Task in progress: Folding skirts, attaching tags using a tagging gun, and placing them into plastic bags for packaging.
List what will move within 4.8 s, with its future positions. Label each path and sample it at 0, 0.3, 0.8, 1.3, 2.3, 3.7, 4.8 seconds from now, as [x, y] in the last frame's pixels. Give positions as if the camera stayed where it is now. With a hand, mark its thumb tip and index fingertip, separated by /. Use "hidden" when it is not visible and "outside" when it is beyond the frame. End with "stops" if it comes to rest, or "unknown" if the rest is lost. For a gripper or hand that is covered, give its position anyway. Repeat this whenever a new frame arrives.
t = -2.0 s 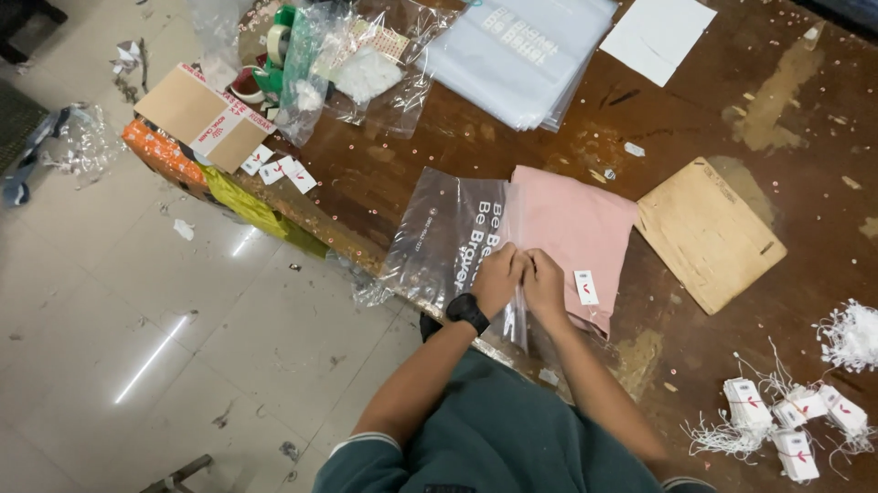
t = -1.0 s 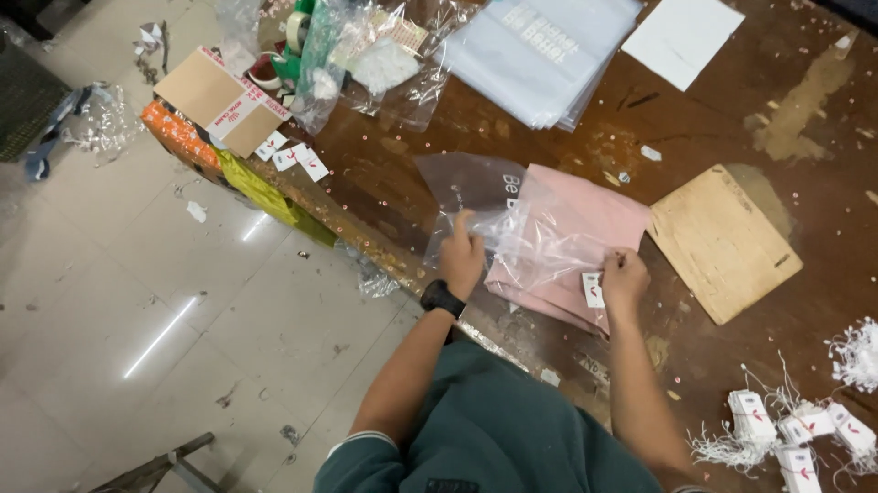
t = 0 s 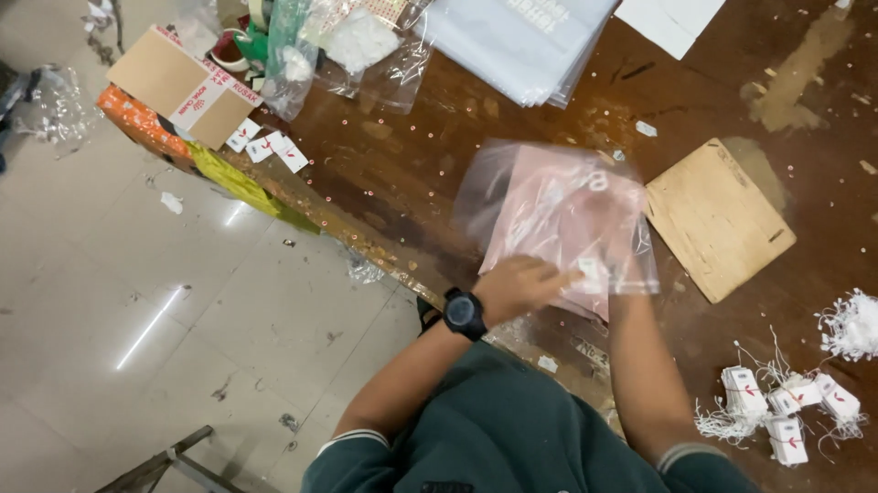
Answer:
clear printed plastic bag: [560, 219] [550, 206] [506, 177] [438, 147] [463, 157] [559, 197] [552, 229]
folded pink skirt: [562, 230] [562, 230] [562, 230] [562, 230] [595, 258] [557, 232] [538, 221]
left hand: [552, 284]/[561, 264] [559, 282]/[574, 266] [548, 284]/[560, 271] [489, 246]/[489, 222] [570, 305]/[557, 281] [588, 340]/[608, 335] [568, 303]/[588, 296]
right hand: [579, 203]/[574, 196] [567, 184]/[561, 174] [515, 113]/[500, 91] [475, 195]/[455, 186] [611, 293]/[602, 283] [549, 277]/[566, 260] [571, 248]/[591, 230]

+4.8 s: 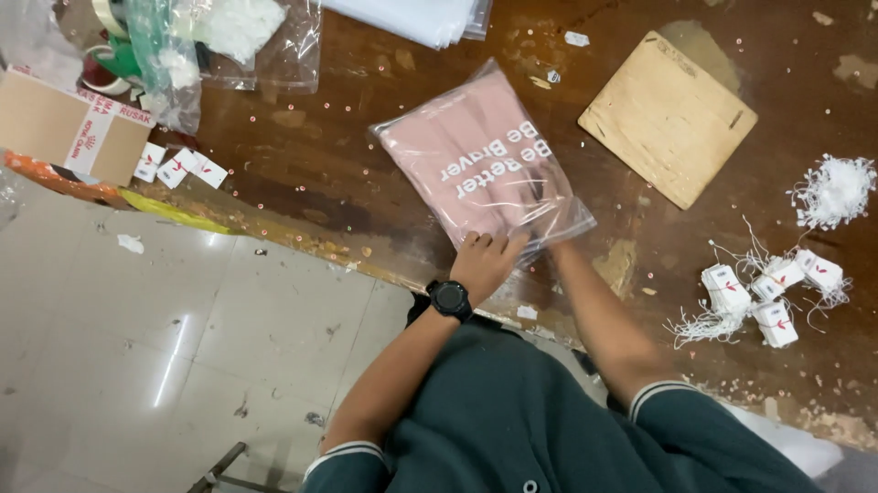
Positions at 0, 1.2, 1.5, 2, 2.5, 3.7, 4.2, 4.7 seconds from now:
clear printed plastic bag: [483, 167] [496, 171] [492, 182] [478, 227] hidden hidden hidden hidden
folded pink skirt: [475, 162] [490, 166] [485, 174] [468, 218] hidden hidden hidden hidden
left hand: [512, 242]/[530, 230] [487, 278]/[489, 294] [486, 286]/[487, 303] [486, 329]/[482, 331] [410, 267]/[410, 266] outside outside outside
right hand: [513, 181]/[528, 157] [489, 282]/[489, 288] [515, 264]/[519, 268] [522, 190]/[540, 186] outside outside outside unknown

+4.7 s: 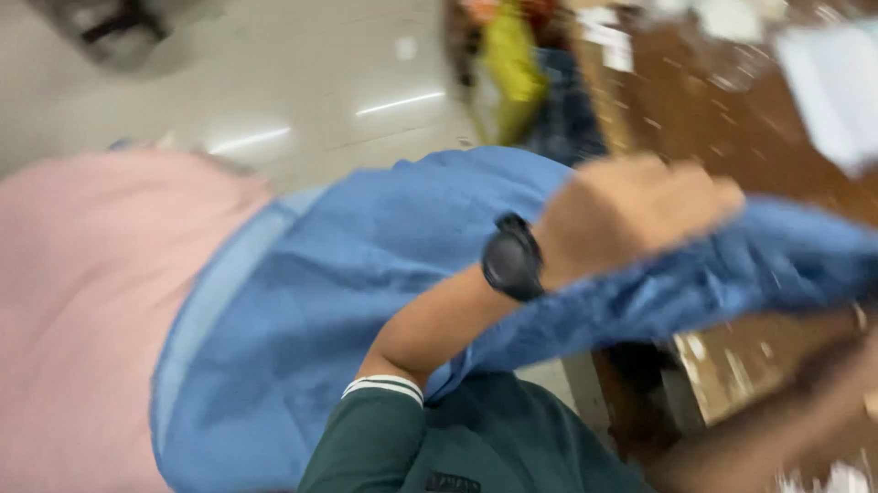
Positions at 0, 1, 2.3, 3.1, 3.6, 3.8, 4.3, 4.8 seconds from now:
blue skirt: [370, 274] outside outside outside outside outside [780, 231] [773, 238]
left hand: [727, 214]/[730, 211] outside outside outside/[872, 331] [742, 77]/[719, 86] [673, 75]/[662, 76] [624, 108]/[647, 103] [602, 104]/[623, 109]

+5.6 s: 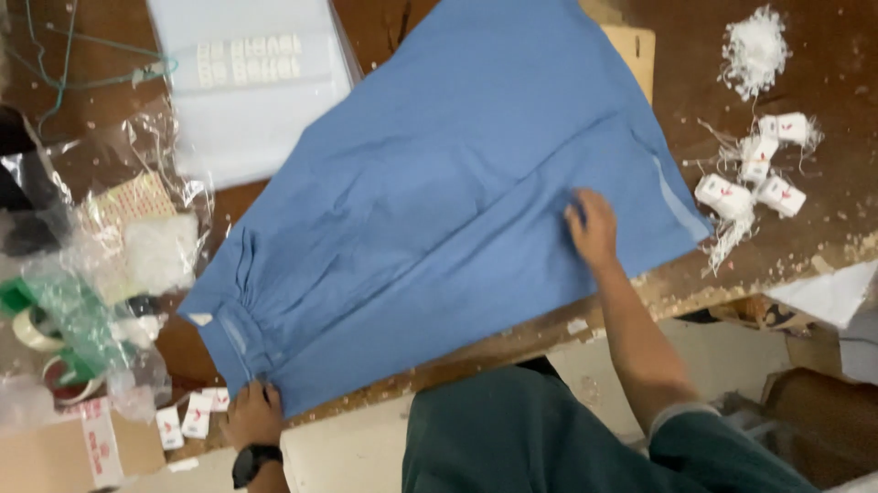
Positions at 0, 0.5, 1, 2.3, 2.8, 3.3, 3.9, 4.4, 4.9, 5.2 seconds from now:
blue skirt: [453, 219] [453, 168] [450, 128] [462, 276] [459, 280] [459, 280] [467, 290] [444, 304] [415, 321] [403, 334]
left hand: [269, 387]/[263, 392] [409, 180]/[405, 164] [304, 161]/[301, 153] [273, 334]/[273, 306] [452, 266]/[444, 246] [543, 263]/[523, 249] [675, 266]/[664, 244] [498, 340]/[504, 341] [354, 407]/[350, 418] [322, 410]/[320, 423]
right hand: [575, 205]/[582, 188] [464, 116]/[471, 100] outside [684, 277]/[687, 284] [484, 251]/[478, 219] [627, 182]/[622, 155] [655, 163]/[637, 145] [457, 241]/[449, 238] [301, 288]/[295, 288] [287, 322]/[277, 313]

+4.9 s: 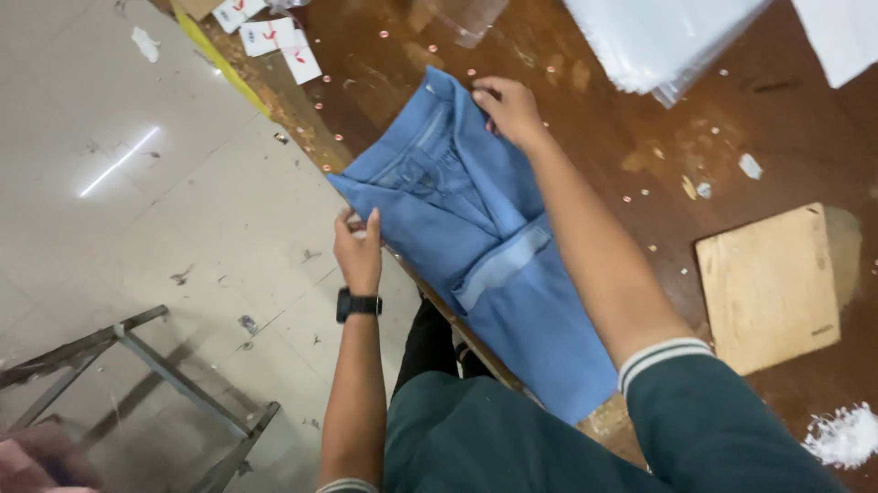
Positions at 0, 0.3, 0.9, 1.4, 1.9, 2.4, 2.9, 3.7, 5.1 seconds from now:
blue skirt: [480, 240] [465, 234] [520, 286] [519, 281] [503, 181] [484, 151] stops
small stack of white tags: [236, 11] [236, 11] [236, 11] [236, 11] [236, 11] [236, 11] [236, 11] outside [546, 209]
left hand: [377, 219]/[356, 218] [362, 185]/[343, 190] [510, 387]/[518, 386] [488, 345]/[462, 331] [449, 178]/[437, 133] [406, 262]/[405, 227] outside [230, 9]/outside [536, 217]/[575, 198]
right hand: [479, 102]/[473, 95] [433, 102]/[438, 86] [608, 293]/[613, 284] [602, 304]/[614, 281] [518, 265]/[534, 234] [503, 211]/[521, 197] [502, 205]/[516, 195] [504, 205]/[517, 194] [551, 224]/[579, 199]

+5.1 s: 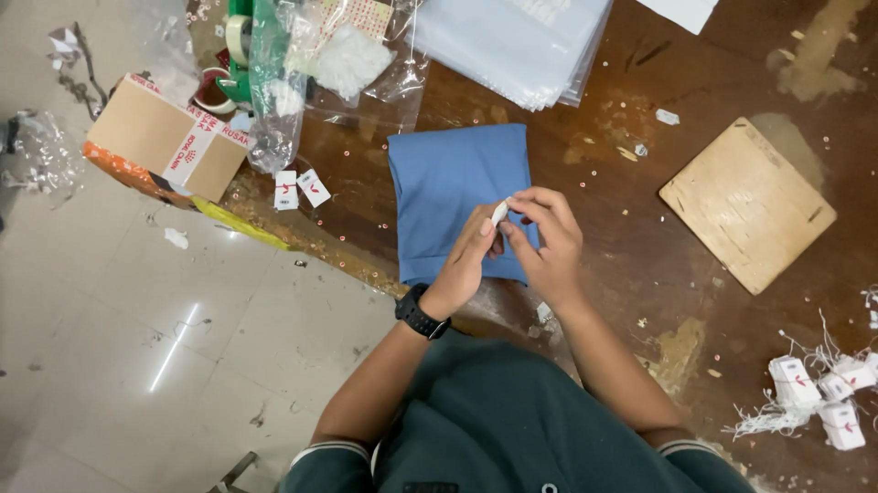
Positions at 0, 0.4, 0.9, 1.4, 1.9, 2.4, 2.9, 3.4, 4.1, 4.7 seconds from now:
small stack of white tags: [499, 214] [498, 217] [487, 216] [486, 221] [490, 230] [489, 234] [455, 236] [362, 196] [352, 176] [352, 176]
single white hang tag: hidden hidden hidden hidden hidden hidden [447, 242] [440, 200] [543, 257] [656, 325]
left hand: [489, 220]/[513, 198] [484, 234]/[494, 188] [467, 233]/[480, 184] [464, 234]/[480, 185] [468, 248]/[490, 197] [470, 258]/[484, 202] [428, 231]/[459, 209] [344, 180]/[351, 180] [555, 251]/[550, 254] [667, 322]/[650, 322]
right hand: [501, 220]/[509, 197] [505, 224]/[521, 196] [488, 225]/[505, 198] [483, 229]/[500, 206] [489, 253]/[502, 232] [483, 262]/[491, 246] [457, 237]/[456, 234] [455, 193]/[462, 188] [560, 260]/[565, 254] [853, 310]/[854, 311]

